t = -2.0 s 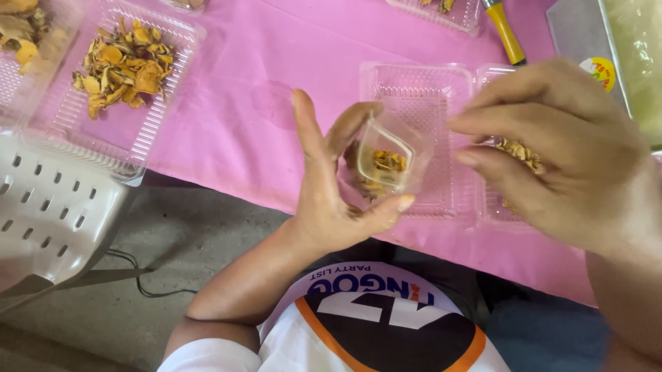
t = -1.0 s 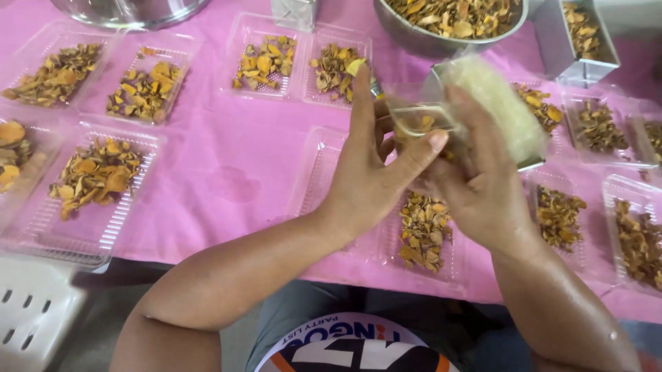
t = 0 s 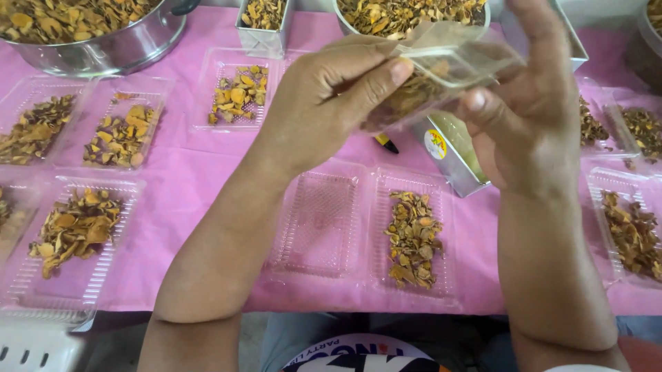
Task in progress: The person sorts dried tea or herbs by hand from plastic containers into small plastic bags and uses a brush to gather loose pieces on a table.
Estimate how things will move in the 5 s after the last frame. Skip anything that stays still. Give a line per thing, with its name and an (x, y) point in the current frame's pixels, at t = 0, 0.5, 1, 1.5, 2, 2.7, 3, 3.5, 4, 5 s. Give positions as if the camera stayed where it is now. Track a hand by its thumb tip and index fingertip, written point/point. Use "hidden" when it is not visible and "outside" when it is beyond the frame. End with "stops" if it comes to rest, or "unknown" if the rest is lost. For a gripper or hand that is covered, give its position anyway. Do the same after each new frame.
small clear zip bag of dried slices: (429, 81) (421, 107) (427, 92) (423, 112) (407, 121) (403, 134) (433, 127) (421, 124) (414, 128) (412, 135)
left hand: (404, 67)/(408, 83) (405, 107)/(407, 60) (435, 142)/(397, 46) (422, 103)/(416, 69) (407, 93)/(415, 87) (416, 101)/(420, 101) (415, 101)/(423, 91) (408, 96)/(412, 89) (410, 102)/(407, 96) (409, 111)/(408, 104)
right hand: (465, 105)/outside (452, 96)/(464, 101) (435, 109)/(441, 97) (465, 123)/(474, 103) (442, 126)/(414, 121) (452, 136)/(416, 133) (463, 97)/(467, 78) (438, 84)/(447, 77) (426, 95)/(468, 67) (430, 112)/(433, 100)

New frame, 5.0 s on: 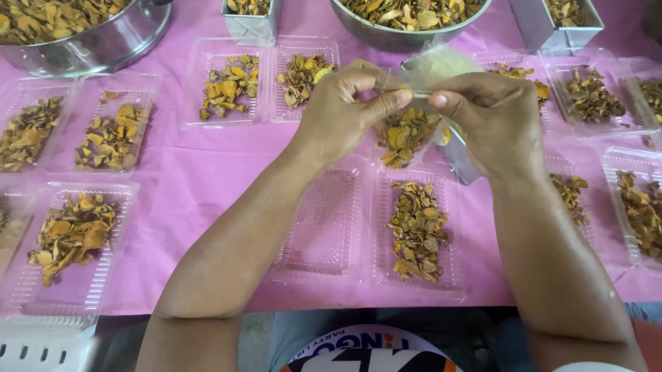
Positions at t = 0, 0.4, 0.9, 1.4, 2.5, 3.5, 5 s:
small clear zip bag of dried slices: (411, 124) (412, 119) (416, 113) (412, 100) (441, 93) (461, 33) (503, 29)
left hand: (407, 99)/(406, 91) (404, 93)/(406, 75) (398, 88)/(395, 89) (391, 80)/(389, 74) (391, 69)/(399, 56) (399, 77)/(391, 36) (339, 94)/(346, 60)
right hand: (429, 98)/(432, 86) (438, 99)/(446, 87) (451, 100)/(448, 86) (453, 86)/(462, 74) (470, 102)/(478, 95) (470, 73)/(456, 91) (521, 49)/(535, 33)

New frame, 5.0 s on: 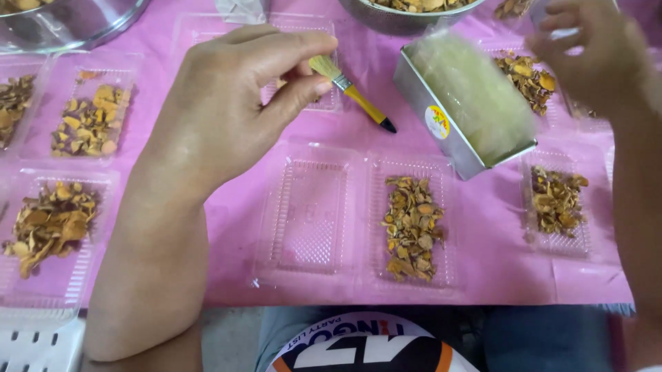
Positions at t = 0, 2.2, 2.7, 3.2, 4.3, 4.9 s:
yellow-handled paintbrush: (353, 93) (353, 93) (353, 93) (353, 93) (427, 176) (435, 214)
pile of dried yellow-brown slices: (412, 227) (412, 227) (412, 227) (412, 227) (412, 227) (398, 241)
left hand: (328, 83)/(335, 44) (378, 269)/(367, 270) (372, 265)/(363, 270) (354, 265)/(367, 267) (350, 266)/(363, 269) (355, 260)/(368, 268)

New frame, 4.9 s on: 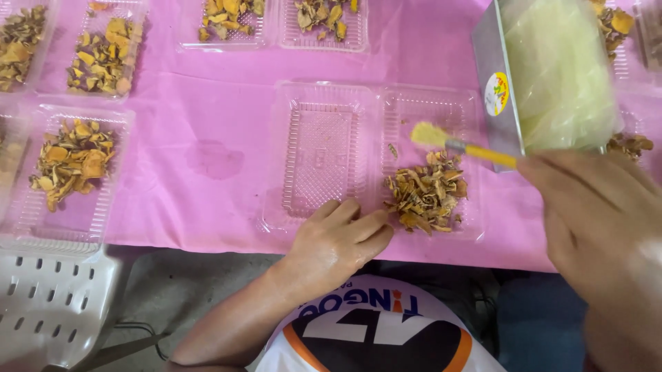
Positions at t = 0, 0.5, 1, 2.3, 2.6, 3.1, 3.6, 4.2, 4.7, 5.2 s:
yellow-handled paintbrush: (481, 153) (470, 149) (488, 138) (520, 193) (528, 179) (532, 154) (546, 173) (522, 232) (602, 183) (581, 187)
pile of dried yellow-brown slices: (426, 193) (428, 196) (427, 196) (442, 213) stops
brown dried slice: hidden hidden hidden hidden hidden hidden (457, 189) (428, 145) (439, 165) (450, 142)
left hand: (374, 219)/(387, 227) (377, 220)/(391, 226) (376, 219)/(392, 225) (387, 244)/(385, 235) (370, 223)/(387, 216) (442, 198)/(448, 197) (443, 190)/(447, 192) (418, 153)/(416, 152) (422, 158)/(433, 158) (435, 139)/(436, 141)
right hand: (558, 168)/(520, 160) (529, 169)/(502, 163) (547, 166)/(517, 161) (603, 256)/(577, 217) (597, 221)/(592, 192) (582, 179)/(588, 161) (600, 178)/(615, 176) (580, 270)/(569, 227) (661, 226)/(639, 203) outside/(602, 217)

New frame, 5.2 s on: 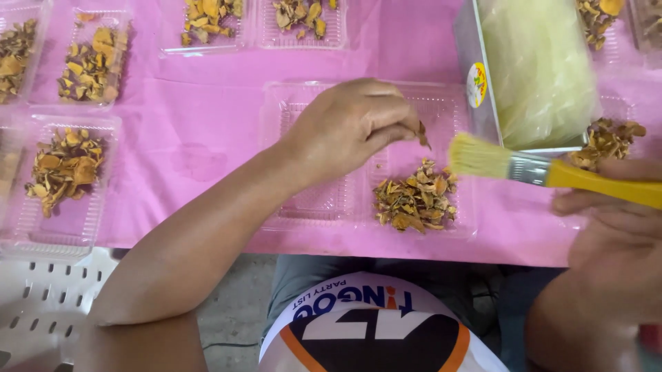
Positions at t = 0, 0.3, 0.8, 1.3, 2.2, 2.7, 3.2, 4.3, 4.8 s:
yellow-handled paintbrush: (569, 176) (588, 197) (584, 202) (579, 201) (570, 201) (565, 203) (564, 200) (550, 218) (534, 185)
brown dried slice: (423, 134) (410, 135) (387, 135) stops
left hand: (414, 132)/(415, 134) (393, 107)/(394, 120) (385, 214)/(385, 199) (371, 190)/(371, 209) (397, 202)/(411, 214) (426, 220)/(421, 210) (416, 197)/(453, 179) (423, 172)/(438, 122) (405, 174)/(433, 105)
right hand: outside/(595, 206) outside/(635, 201) outside/(640, 200) unknown

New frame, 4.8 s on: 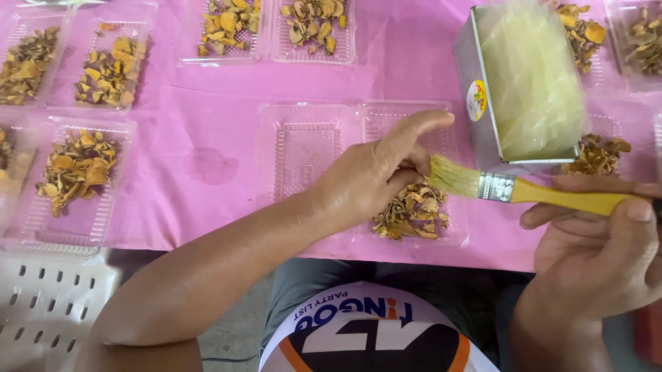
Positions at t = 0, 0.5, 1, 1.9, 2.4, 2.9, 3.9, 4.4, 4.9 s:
yellow-handled paintbrush: (533, 192) (558, 193) (561, 208) (513, 249) (555, 240) (555, 235) (520, 211) (548, 217) (553, 223)
orange dried slice: (425, 170) hidden hidden (395, 127) stops
small pale dried slice: hidden hidden hidden hidden hidden hidden (419, 171) (398, 144) (381, 122)
left hand: (412, 181)/(441, 116) (402, 122)/(419, 107) (391, 159)/(403, 147) (387, 206)/(394, 216) (400, 215)/(414, 223) (404, 208)/(420, 215) (416, 170)/(430, 133) (387, 116)/(397, 126) (382, 196)/(385, 199)
right hand: (648, 206)/(583, 197) (640, 214)/(597, 238) (658, 225)/(598, 211) (570, 244)/(544, 237) (606, 281)/(594, 233) (626, 263)/(592, 233) (614, 215)/(553, 249) (646, 231)/(586, 227) (649, 262)/(592, 227)

